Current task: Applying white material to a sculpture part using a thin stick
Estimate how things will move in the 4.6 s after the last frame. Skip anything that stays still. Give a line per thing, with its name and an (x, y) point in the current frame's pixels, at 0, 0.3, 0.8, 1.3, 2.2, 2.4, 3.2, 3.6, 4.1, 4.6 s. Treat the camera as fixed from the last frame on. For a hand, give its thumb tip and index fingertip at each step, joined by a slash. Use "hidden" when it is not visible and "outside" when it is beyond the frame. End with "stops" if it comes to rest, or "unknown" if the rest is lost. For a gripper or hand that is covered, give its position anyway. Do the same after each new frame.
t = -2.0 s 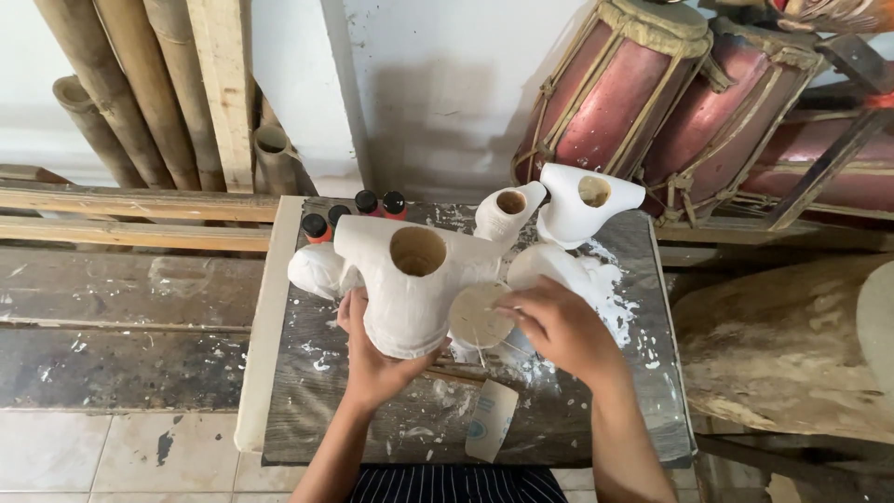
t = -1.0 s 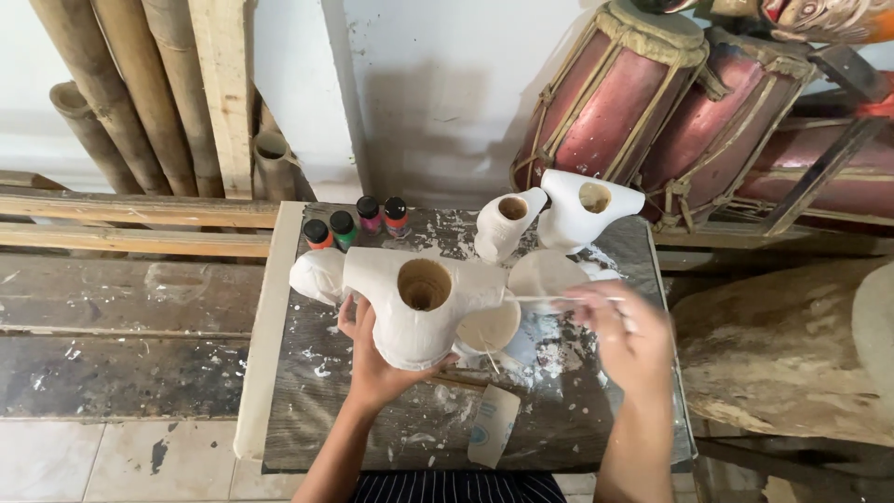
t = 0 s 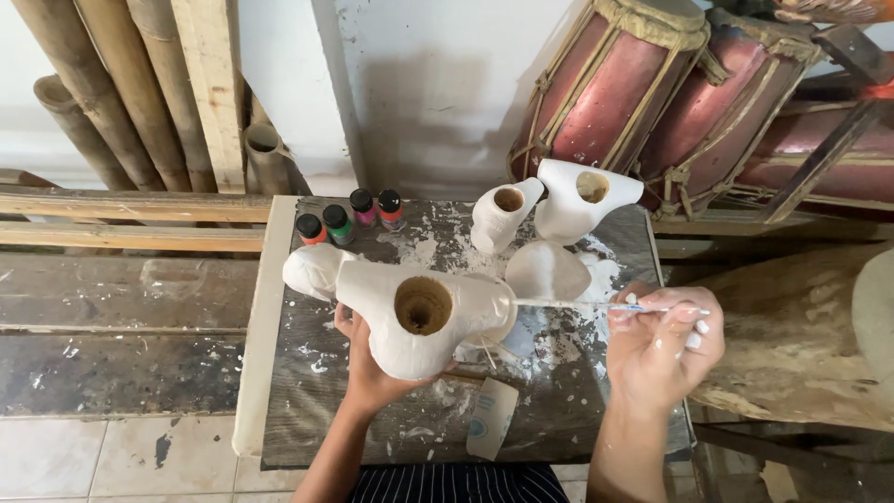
thin white-coated stick: (603, 306) (603, 314) (597, 324) (593, 328) (598, 312) (599, 328) (584, 314) (573, 308) (587, 332) (602, 332)
left hand: (451, 368)/(401, 296) (449, 367)/(401, 303) (443, 367)/(398, 301) (443, 366)/(400, 301) (440, 365)/(402, 305) (438, 362)/(400, 304) (437, 359)/(404, 306) (436, 357)/(405, 307) (434, 356)/(401, 309) (453, 371)/(400, 301)
right hand: (686, 310)/(658, 312) (682, 316)/(653, 319) (699, 329)/(656, 328) (694, 329)/(653, 328) (701, 321)/(657, 319) (703, 327)/(656, 327) (684, 319)/(640, 319) (672, 313)/(631, 315) (691, 329)/(645, 331) (707, 335)/(660, 332)

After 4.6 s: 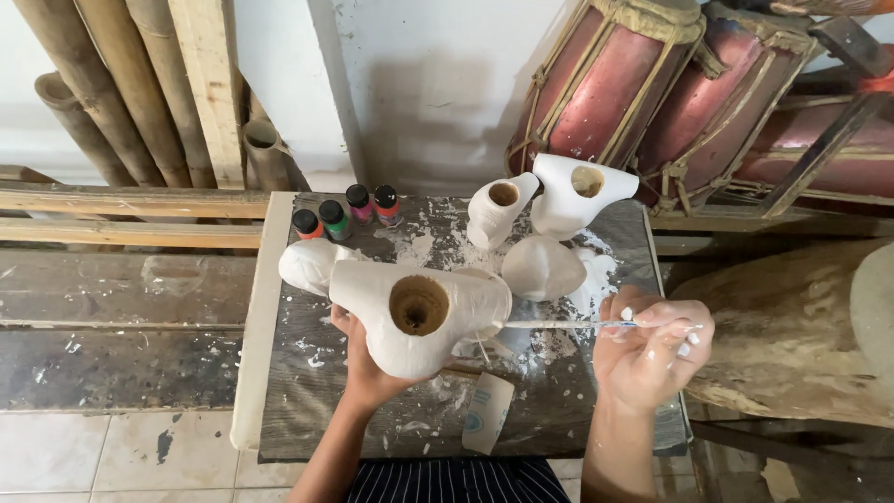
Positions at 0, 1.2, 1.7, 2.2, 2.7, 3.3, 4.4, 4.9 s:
white-coated wooden puppet torso: (416, 316) (425, 315) (434, 317) (437, 314) (443, 314) (428, 302) (413, 276) (412, 277)
thin white-coated stick: (595, 324) (598, 302) (608, 296) (607, 309) (583, 290) (559, 298) (521, 296) (529, 298)
left hand: (449, 365)/(395, 295) (475, 391)/(407, 303) (482, 390)/(421, 315) (481, 388)/(421, 316) (492, 387)/(433, 318) (472, 377)/(413, 312) (443, 347)/(376, 285) (437, 343)/(370, 282)
right hand: (698, 326)/(653, 324) (703, 325)/(661, 314) (708, 311)/(665, 305) (700, 307)/(660, 304) (680, 301)/(639, 299) (653, 315)/(613, 311) (545, 287)/(527, 290) (479, 311)/(474, 308)

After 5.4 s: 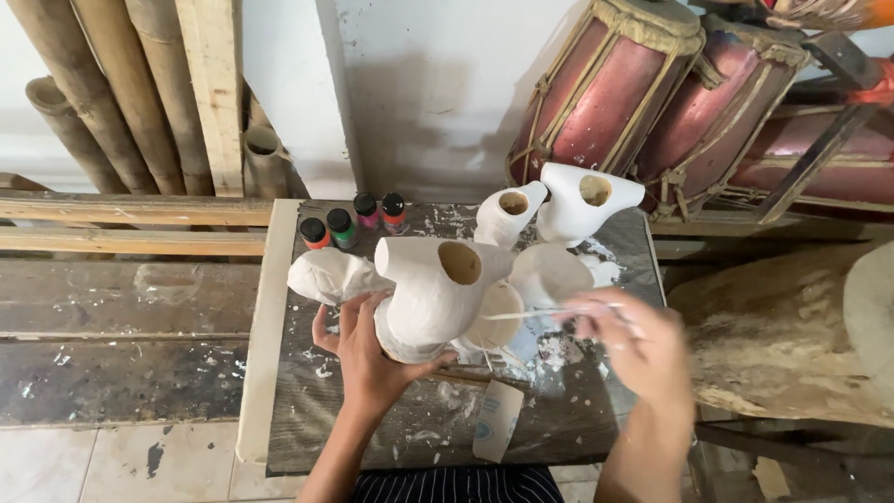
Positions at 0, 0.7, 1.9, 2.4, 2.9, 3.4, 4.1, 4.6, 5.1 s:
white-coated wooden puppet torso: (434, 293) (453, 316) (460, 319) (455, 318) (455, 314) (444, 298) (443, 293) stops
thin white-coated stick: (552, 312) (557, 298) (559, 278) (555, 293) (556, 311) (535, 357) (540, 352) (532, 356) (507, 375)
left hand: (455, 358)/(389, 297) (473, 378)/(404, 312) (478, 377)/(408, 310) (474, 373)/(407, 308) (471, 368)/(404, 309) (468, 352)/(396, 304) stops
right hand: (590, 313)/(570, 301) (633, 284)/(605, 287) (638, 281)/(613, 282) (632, 292)/(605, 291) (634, 312)/(616, 306) (604, 391)/(583, 367) (601, 404)/(583, 381) (590, 408)/(575, 385) (550, 410)/(545, 405)

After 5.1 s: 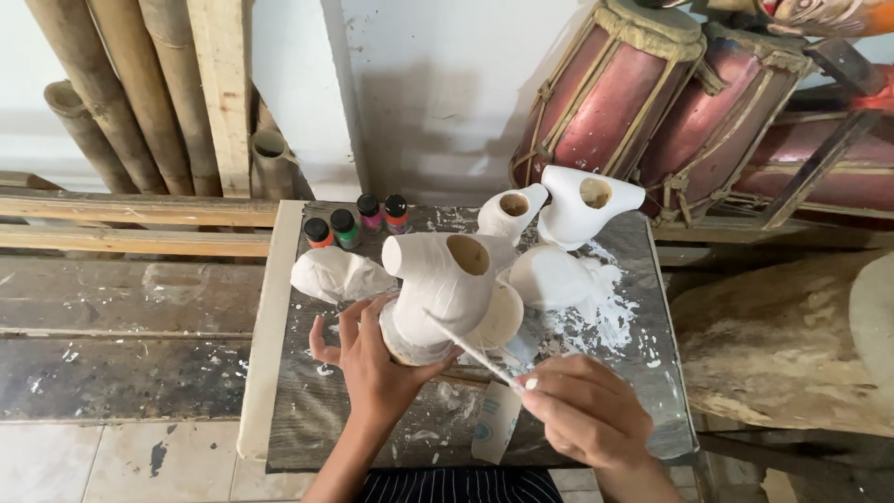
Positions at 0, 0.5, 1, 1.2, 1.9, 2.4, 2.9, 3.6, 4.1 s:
white-coated wooden puppet torso: (441, 289) (435, 289) (439, 287) (442, 288) (437, 282) (420, 279) (429, 281) (455, 298) (464, 311)
thin white-coated stick: (500, 372) (505, 384) (526, 342) (499, 365) (606, 297) hidden hidden (574, 253) (541, 247)
left hand: (461, 350)/(391, 302) (457, 354)/(387, 302) (461, 344)/(392, 305) (461, 345)/(392, 300) (461, 359)/(398, 300) (441, 362)/(400, 308) (440, 363)/(403, 304) (456, 386)/(421, 317) (461, 403)/(428, 327)
right hand: (542, 406)/(537, 401) (554, 416)/(547, 408) (569, 392)/(564, 383) (532, 407)/(526, 401) (671, 327)/(657, 317) (502, 323)/(489, 325) (495, 327)/(481, 325) (657, 251)/(631, 247) (614, 247)/(586, 247)

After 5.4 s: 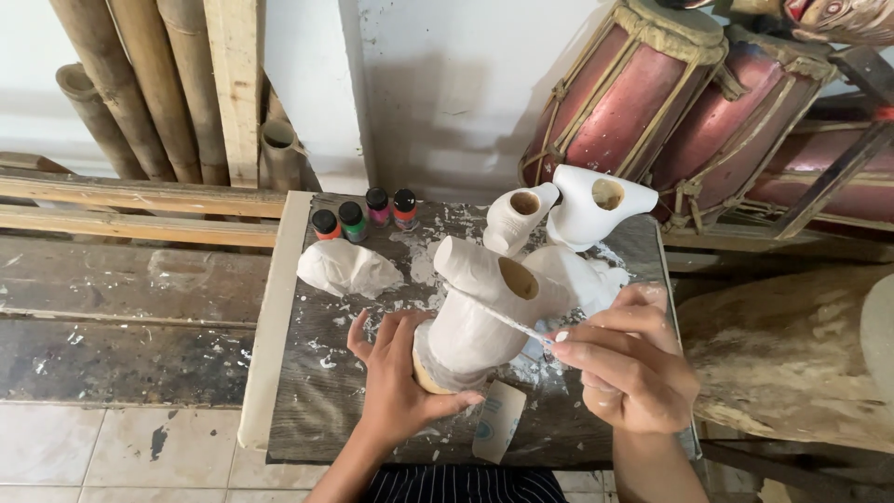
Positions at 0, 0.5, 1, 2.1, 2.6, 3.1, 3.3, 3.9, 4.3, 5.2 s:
white-coated wooden puppet torso: (482, 313) (484, 321) (488, 329) (491, 338) (493, 337) (488, 336) (487, 334) (473, 328) (464, 326) (457, 294)
thin white-coated stick: (534, 334) (596, 290) (594, 304) (582, 303) (579, 278) (593, 277) (589, 310) (590, 315) (579, 308) (518, 362)
left hand: (482, 406)/(433, 327) (482, 414)/(437, 331) (478, 425)/(441, 332) (478, 434)/(441, 334) (481, 433)/(441, 334) (475, 433)/(440, 330) (471, 430)/(439, 328) (458, 417)/(431, 319) (445, 413)/(425, 320) (463, 375)/(408, 306)
right hand: (600, 371)/(567, 343) (678, 313)/(646, 298) (678, 305)/(653, 297) (663, 317)/(634, 308) (659, 290)/(628, 285) (674, 297)/(644, 288) (678, 317)/(645, 311) (672, 331)/(649, 320) (664, 323)/(630, 318) (570, 398)/(554, 383)

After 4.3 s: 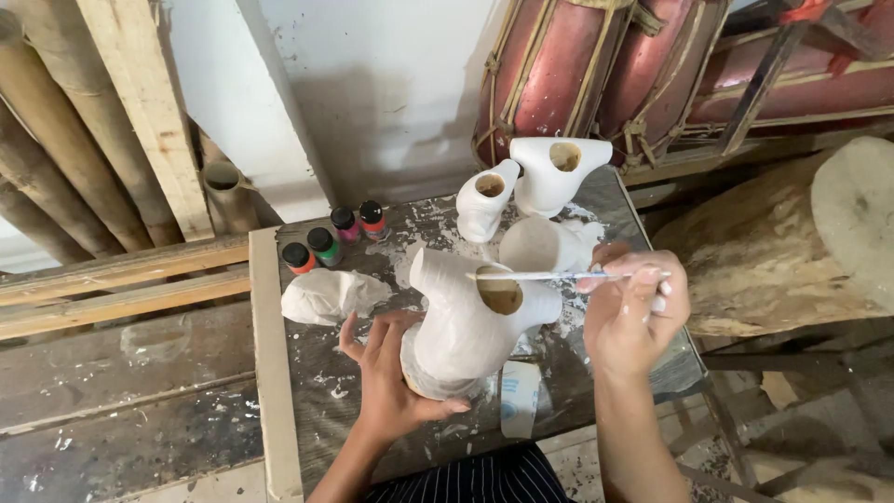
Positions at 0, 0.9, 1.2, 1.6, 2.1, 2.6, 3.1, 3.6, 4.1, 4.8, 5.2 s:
white-coated wooden puppet torso: (465, 321) (449, 293) (451, 292) (459, 290) (467, 294) (433, 285) (406, 272) (401, 271) (402, 269) (399, 266) (425, 270)
thin white-coated stick: (570, 275) (528, 344) (511, 366) (506, 382) (521, 338) (627, 242) (509, 285) hidden hidden (585, 256) (532, 235)
left hand: (470, 410)/(425, 326) (477, 369)/(405, 318) (484, 368)/(410, 324) (494, 362)/(417, 328) (510, 359)/(425, 328) (478, 365)/(426, 319) (455, 355)/(399, 310) (416, 334)/(425, 295) (422, 352)/(432, 305) (440, 345)/(436, 315) (461, 360)/(458, 335)
right hand: (652, 269)/(619, 271) (585, 364)/(567, 354) (552, 396)/(542, 379) (524, 405)/(530, 408) (551, 377)/(559, 387) (707, 250)/(678, 251) (513, 285)/(503, 285) (490, 294)/(484, 297) (490, 302)/(488, 309) (646, 246)/(616, 249) (605, 234)/(570, 237)

